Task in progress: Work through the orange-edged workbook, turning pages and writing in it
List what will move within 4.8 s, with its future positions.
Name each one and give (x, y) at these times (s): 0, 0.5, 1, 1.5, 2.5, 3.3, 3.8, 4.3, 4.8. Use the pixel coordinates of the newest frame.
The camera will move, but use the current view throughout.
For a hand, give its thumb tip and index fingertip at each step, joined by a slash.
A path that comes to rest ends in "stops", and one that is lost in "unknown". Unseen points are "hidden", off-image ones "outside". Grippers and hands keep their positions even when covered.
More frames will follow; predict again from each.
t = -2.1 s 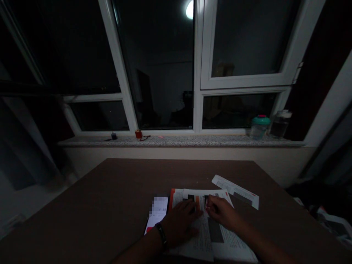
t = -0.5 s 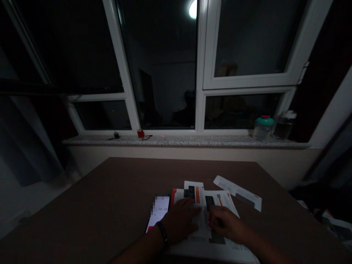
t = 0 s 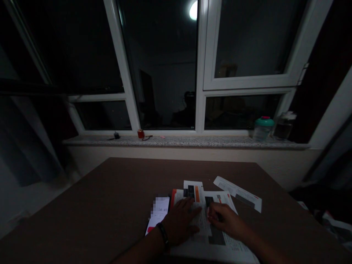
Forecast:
small pink paper cutter: (208, 211) (210, 219) (209, 209) (211, 211) hidden (214, 209) (218, 197) (222, 194) (222, 201)
left hand: (196, 232)/(202, 209) (197, 231)/(201, 210) (198, 234)/(203, 213) (199, 233)/(207, 218) (192, 214)/(194, 213) (199, 224)/(205, 207) (196, 220)/(198, 203) (197, 228)/(198, 214) (195, 222)/(198, 209)
right hand: (211, 218)/(215, 221) (214, 229)/(216, 231) (211, 213)/(211, 215) (213, 213)/(208, 214) (208, 225)/(203, 216) (214, 210)/(213, 211) (218, 195)/(220, 200) (217, 200)/(217, 201) (220, 201)/(219, 204)

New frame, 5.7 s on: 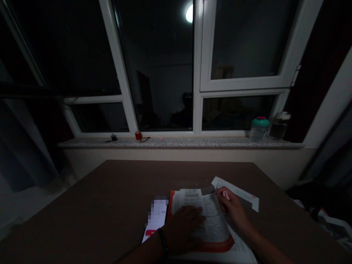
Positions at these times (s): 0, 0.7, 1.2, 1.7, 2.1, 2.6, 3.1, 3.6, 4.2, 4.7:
small pink paper cutter: (226, 195) (216, 212) (213, 213) (209, 215) (216, 212) (213, 214) (211, 216) (210, 217) (210, 215) (218, 205)
left hand: (204, 247)/(207, 220) (198, 233)/(207, 223) (189, 216)/(191, 199) (192, 217)/(199, 206) (189, 222)/(196, 208) (192, 223)/(193, 206) (191, 224)/(193, 205) (194, 230)/(193, 205) stops
right hand: (218, 193)/(220, 200) (210, 210)/(201, 203) (208, 211)/(199, 204) (203, 214)/(195, 207) (211, 211)/(205, 211) (210, 213)/(203, 213) (208, 215)/(202, 215) (208, 216)/(202, 215) (209, 213)/(202, 213) (211, 205)/(216, 211)

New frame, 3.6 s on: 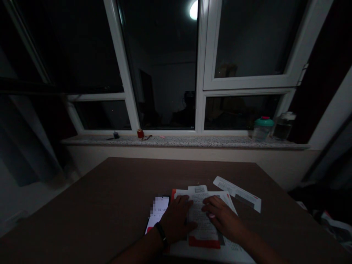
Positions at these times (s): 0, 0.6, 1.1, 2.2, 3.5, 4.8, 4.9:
small pink paper cutter: (212, 216) (212, 214) (219, 204) (218, 204) (219, 211) (212, 199) (211, 199)
left hand: (195, 228)/(194, 204) (195, 230)/(197, 206) (196, 230)/(196, 205) (196, 231)/(196, 206) (196, 238)/(196, 205) (195, 234)/(199, 209) (196, 235)/(199, 208)
right hand: (209, 215)/(203, 214) (210, 212)/(204, 211) (213, 204)/(217, 210) (214, 207)/(218, 211) (215, 218)/(217, 216) (209, 203)/(211, 202) (210, 204)/(210, 201)

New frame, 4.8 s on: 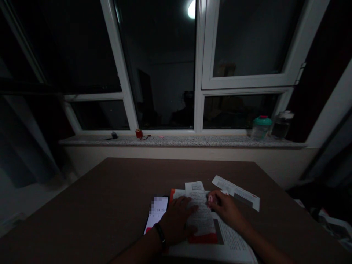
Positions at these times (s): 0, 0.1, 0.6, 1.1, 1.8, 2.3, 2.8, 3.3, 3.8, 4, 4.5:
small pink paper cutter: (211, 199) (210, 199) (212, 205) (211, 202) (210, 203) (212, 212) (211, 213) (211, 208) (209, 209) (209, 214) (211, 210)
left hand: (195, 234)/(198, 208) (195, 235)/(198, 208) (194, 236)/(198, 208) (195, 235)/(199, 209) (195, 236)/(198, 208) (196, 236)/(199, 208) (195, 235)/(199, 208) (196, 235)/(199, 209) (189, 223)/(195, 204) (188, 223)/(196, 206) (193, 231)/(197, 207)
right hand: (208, 202)/(210, 201) (209, 204)/(209, 200) (212, 212)/(213, 208) (211, 210)/(212, 205) (212, 209)/(210, 202) (213, 219)/(217, 217) (214, 221)/(216, 219) (212, 213)/(216, 212) (210, 214)/(212, 214) (211, 220)/(213, 219) (213, 217)/(215, 216)

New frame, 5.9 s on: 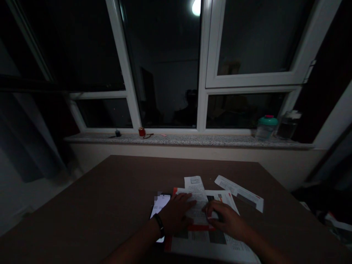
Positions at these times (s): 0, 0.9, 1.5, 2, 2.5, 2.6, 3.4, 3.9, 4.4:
small pink paper cutter: (207, 213) hidden hidden hidden hidden hidden hidden (213, 199) (211, 203)
left hand: (191, 223)/(196, 204) (185, 217)/(192, 197) (186, 216)/(195, 195) (186, 216)/(195, 194) (185, 215)/(195, 200) (186, 216)/(195, 201) (189, 215)/(196, 204) (193, 223)/(198, 205) (194, 223)/(198, 205)
right hand: (210, 221)/(211, 220) (207, 221)/(198, 211) (208, 217)/(200, 205) (205, 218)/(196, 203) (205, 222)/(196, 205) (205, 221)/(196, 205) (205, 222)/(196, 204) (211, 204)/(205, 193) (206, 205)/(204, 204)

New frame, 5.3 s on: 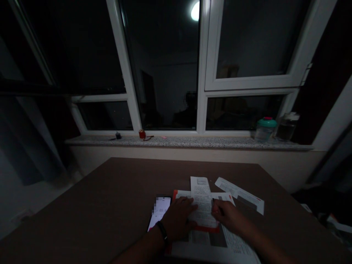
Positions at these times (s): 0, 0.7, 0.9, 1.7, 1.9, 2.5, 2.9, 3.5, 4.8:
loose printed page with orange edge: (203, 205) (202, 206) (203, 206) (203, 206) (203, 206) (203, 205) (204, 209) (200, 210) (199, 216)
small pink paper cutter: (213, 205) (217, 212) (215, 203) (217, 218) (217, 207) (216, 211) (213, 217) hidden (212, 202)
left hand: (194, 227)/(198, 208) (194, 227)/(198, 208) (195, 226)/(198, 207) (195, 227)/(198, 208) (193, 224)/(198, 207) (188, 218)/(198, 208) (190, 221)/(201, 213) (195, 227)/(200, 211) (199, 237)/(207, 222)
right hand: (215, 214)/(217, 216) (219, 213)/(222, 215) (216, 205)/(220, 209) (219, 226)/(226, 224) (217, 210)/(224, 211) (217, 216)/(218, 216) (212, 224)/(206, 216) (209, 232)/(199, 218) (214, 202)/(215, 205)

